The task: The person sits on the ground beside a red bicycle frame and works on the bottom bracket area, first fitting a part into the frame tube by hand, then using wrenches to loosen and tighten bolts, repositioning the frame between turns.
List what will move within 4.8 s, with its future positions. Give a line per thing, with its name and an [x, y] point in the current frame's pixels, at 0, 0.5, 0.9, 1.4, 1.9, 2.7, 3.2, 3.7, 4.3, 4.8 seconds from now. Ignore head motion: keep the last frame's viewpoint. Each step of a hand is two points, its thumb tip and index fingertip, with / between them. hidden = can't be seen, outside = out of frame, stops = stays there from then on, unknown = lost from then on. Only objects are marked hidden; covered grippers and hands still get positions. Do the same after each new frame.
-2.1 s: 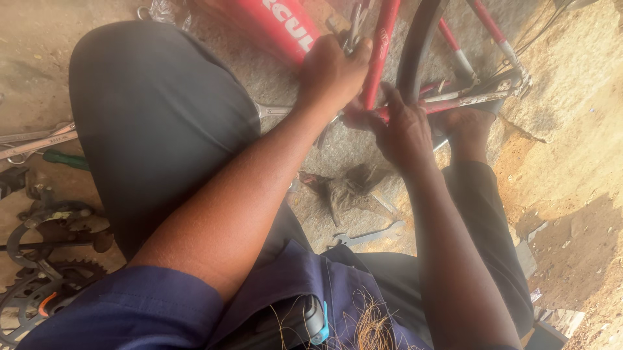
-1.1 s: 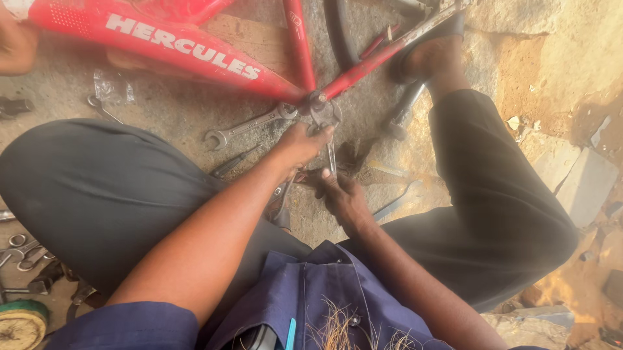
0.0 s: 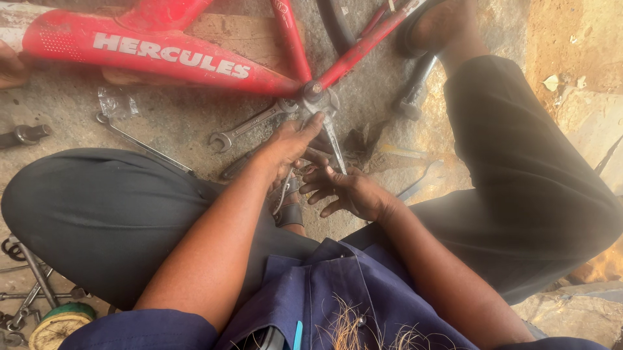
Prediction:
metal slip-joint pliers: [323, 134] [320, 134] [327, 136] [338, 133] [332, 133] [336, 133] [345, 126] [347, 120] [346, 123] [313, 123]
left hand: [319, 115]/[322, 135] [316, 114]/[328, 132] [342, 112]/[348, 128] [348, 101]/[350, 125] [353, 126]/[347, 133] [351, 100]/[347, 125] [344, 87]/[358, 115] [344, 80]/[356, 107] [362, 103]/[362, 112] [338, 131]/[322, 133]
right hand: [330, 165]/[307, 178] [328, 167]/[303, 166] [328, 161]/[307, 178] [355, 184]/[352, 153] [333, 188]/[344, 189] [344, 172]/[345, 148] [370, 146]/[364, 175] [376, 153]/[376, 170] [370, 174]/[377, 174] [284, 180]/[292, 186]

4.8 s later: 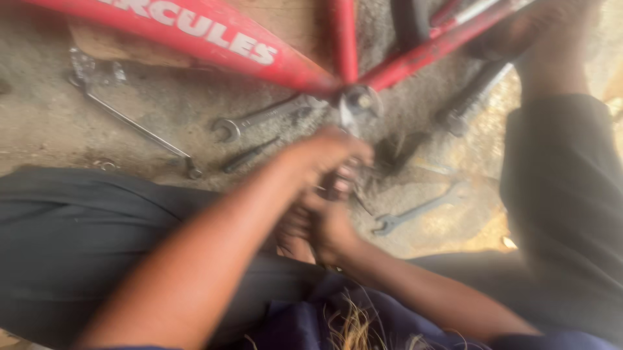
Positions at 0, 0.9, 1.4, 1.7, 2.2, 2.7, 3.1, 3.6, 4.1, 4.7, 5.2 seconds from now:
metal slip-joint pliers: [345, 136] [386, 139] [354, 138] [341, 137] [391, 129] [395, 133] [386, 139] [355, 139] [379, 139] [392, 137] [359, 142]
left hand: [374, 154]/[354, 154] [419, 115]/[409, 132] [385, 147]/[369, 153] [377, 138]/[358, 150] [408, 91]/[412, 121] [411, 95]/[412, 127] [415, 119]/[408, 132] [380, 153]/[369, 158] [403, 108]/[396, 137] [420, 112]/[414, 130] [386, 150]/[373, 155]
right hand: [298, 197]/[305, 204] [401, 207]/[402, 201] [318, 202]/[328, 208] [303, 196]/[295, 200] [419, 191]/[423, 198] [420, 190]/[420, 185] [397, 202]/[399, 201] [314, 201]/[319, 209] [383, 194]/[357, 194] [411, 202]/[412, 196] [315, 200]/[321, 213]

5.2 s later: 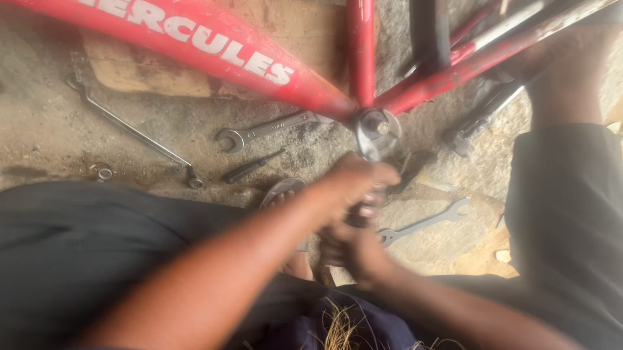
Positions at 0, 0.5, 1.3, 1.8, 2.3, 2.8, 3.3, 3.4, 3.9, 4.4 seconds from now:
red Hercules bicycle frame: [281, 75] [281, 75] [280, 70] [290, 91] stops
metal slip-joint pliers: [368, 163] [395, 174] [344, 145] [370, 178] [371, 165] [384, 165] [378, 171] [379, 170] [371, 170] [362, 178]
left hand: [395, 174]/[381, 177] [418, 157]/[413, 174] [363, 132]/[358, 147] [389, 167]/[383, 177] [377, 140]/[380, 154] [387, 149]/[405, 153] [382, 155]/[397, 168] [383, 155]/[400, 167] [416, 159]/[391, 179] [400, 178]/[384, 188]
right hand: [319, 219]/[324, 232] [397, 244]/[381, 202] [390, 114]/[383, 107] [397, 188]/[406, 162] [388, 190]/[359, 190] [408, 198]/[374, 210] [391, 209]/[359, 227] [391, 208]/[361, 230] [363, 239]/[364, 242] [346, 253]/[352, 253]

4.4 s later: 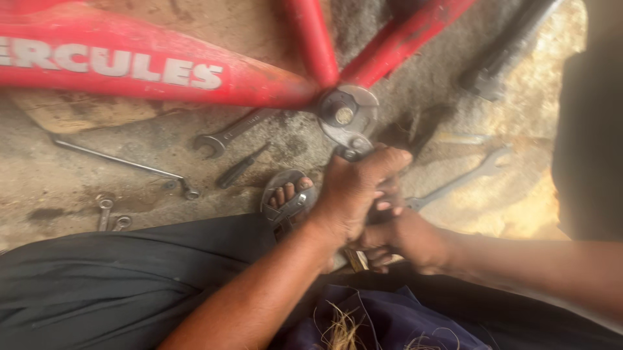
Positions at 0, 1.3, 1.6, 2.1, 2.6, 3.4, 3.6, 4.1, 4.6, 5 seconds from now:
metal slip-joint pliers: [358, 157] [378, 139] [355, 154] [370, 166] [357, 168] [347, 158] [344, 154] [335, 158] [367, 179] [351, 164]
left hand: [402, 153]/[384, 169] [416, 122]/[407, 142] [403, 164]/[387, 174] [381, 148]/[392, 158] [383, 152]/[378, 170] [388, 167]/[367, 175] [376, 168]/[359, 175] [359, 175]/[341, 183] [405, 210]/[385, 186] [289, 209]/[276, 161]
right hand: [356, 243]/[363, 242] [402, 223]/[419, 220] [311, 225]/[328, 235] [373, 209]/[346, 213] [341, 221]/[313, 230] [304, 236]/[305, 232] [297, 233]/[298, 227] [270, 231]/[274, 231] [323, 230]/[322, 215] [335, 195]/[343, 185]

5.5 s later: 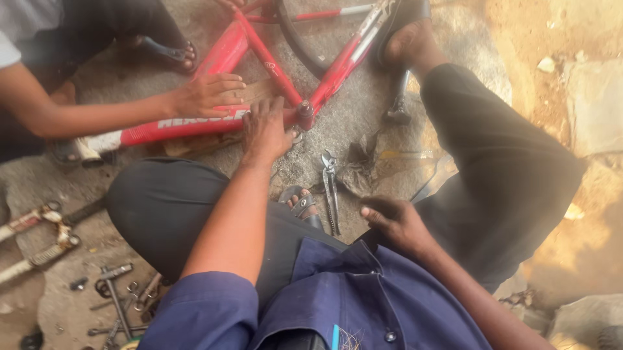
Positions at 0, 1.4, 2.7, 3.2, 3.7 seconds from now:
red Hercules bicycle frame: [248, 115] [261, 115] [260, 124] stops
left hand: [295, 135]/[281, 103] [295, 144]/[298, 131] [8, 206]/[36, 189] [219, 223]/[234, 212] [178, 222]/[189, 218]
right hand: [362, 210]/[361, 200] [374, 140]/[403, 129] [456, 219]/[455, 204] [472, 92]/[483, 104] [420, 72]/[413, 47]

